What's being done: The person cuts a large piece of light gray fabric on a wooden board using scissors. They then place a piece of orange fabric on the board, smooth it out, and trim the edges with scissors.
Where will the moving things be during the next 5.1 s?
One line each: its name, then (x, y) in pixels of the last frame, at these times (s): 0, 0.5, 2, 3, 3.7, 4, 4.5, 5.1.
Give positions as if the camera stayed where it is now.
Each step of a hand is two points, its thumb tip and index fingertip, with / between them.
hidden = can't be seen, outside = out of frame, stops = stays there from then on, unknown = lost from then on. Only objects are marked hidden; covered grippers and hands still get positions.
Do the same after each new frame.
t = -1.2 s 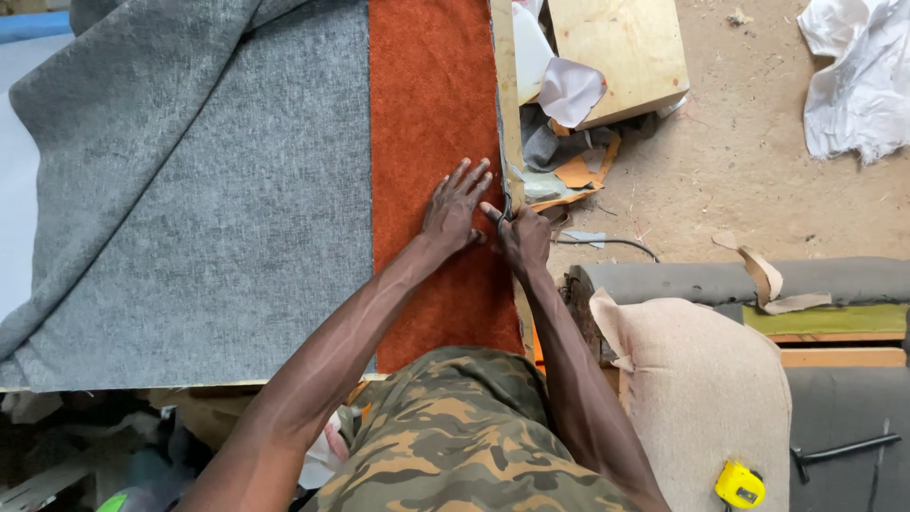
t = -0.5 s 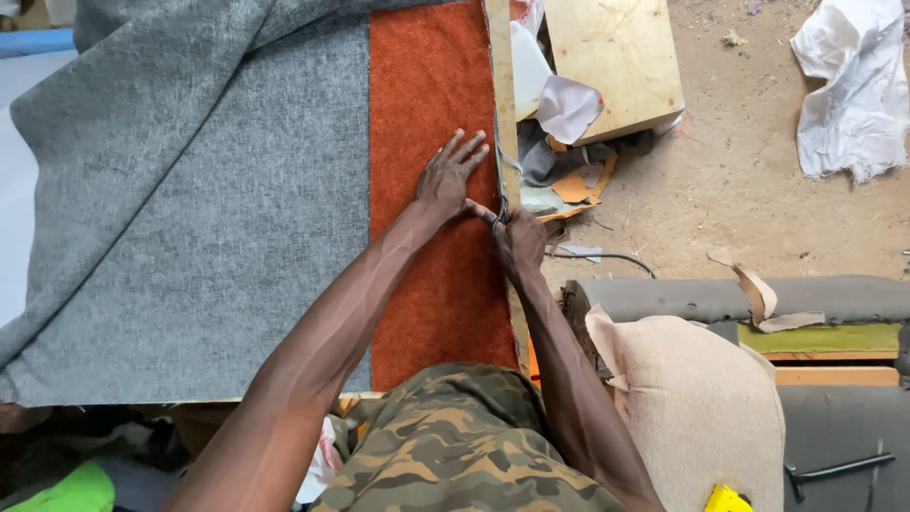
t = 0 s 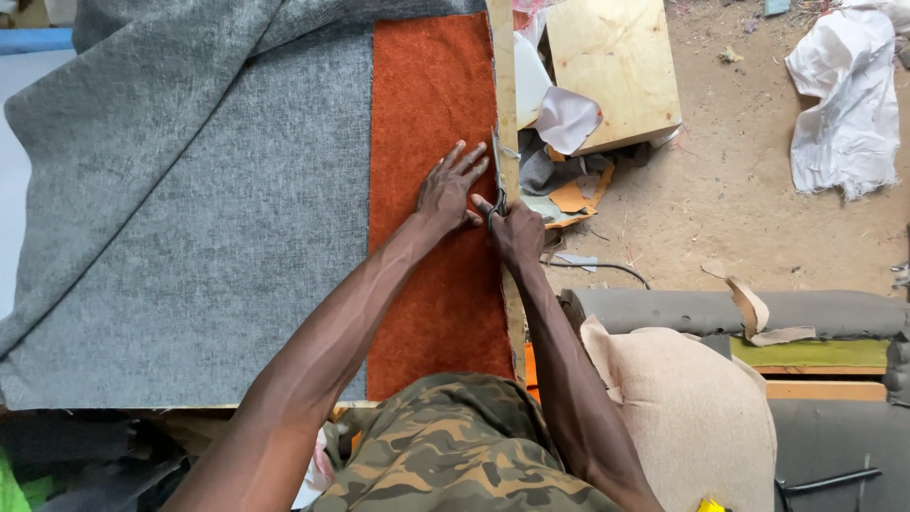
metal scissors with black handles: (499, 189) (499, 188) (497, 162) (507, 170) (508, 305) (507, 306) (503, 291) (503, 285)
left hand: (477, 224)/(487, 160) (473, 184)/(483, 122) (471, 188)/(483, 122) (476, 194)/(485, 120) (493, 255)/(492, 207) stops
right hand: (480, 205)/(498, 220) (480, 197)/(493, 213) (488, 178)/(499, 190) (490, 174)/(499, 203) (492, 320)/(515, 334) (495, 332)/(517, 329) (489, 313)/(509, 319) (490, 301)/(508, 312)

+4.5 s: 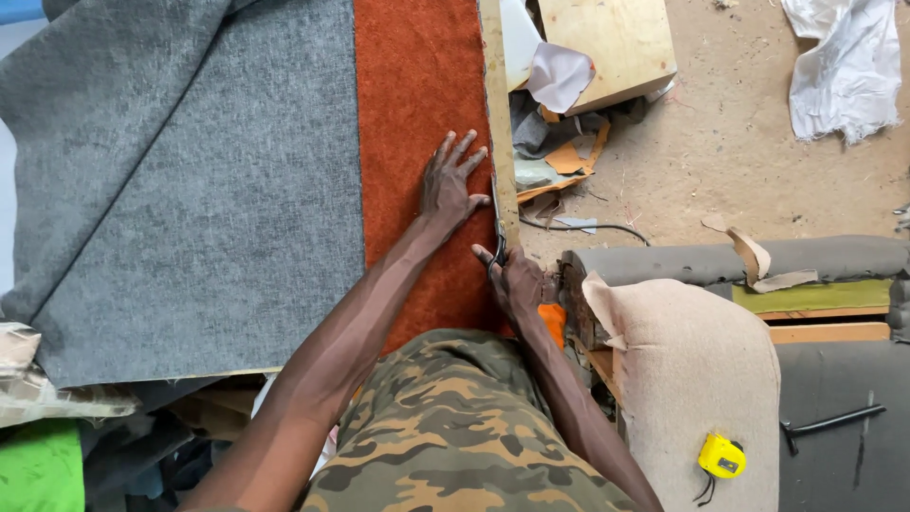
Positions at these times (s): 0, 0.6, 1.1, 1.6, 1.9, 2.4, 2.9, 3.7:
metal scissors with black handles: (499, 235) (499, 231) (498, 215) (497, 195) (496, 197) (496, 195) (496, 190) (493, 160)
left hand: (486, 201)/(485, 152) (486, 201)/(483, 151) (485, 200)/(483, 149) (484, 199)/(482, 148) (482, 190)/(483, 148) (477, 184)/(482, 139) (476, 185)/(479, 140) (467, 161)/(473, 110)
right hand: (485, 258)/(506, 264) (486, 246)/(505, 258) (488, 233)/(505, 242) (482, 215)/(501, 226) (480, 214)/(496, 225) (486, 210)/(501, 223) (486, 200)/(500, 212) (475, 167)/(491, 184)

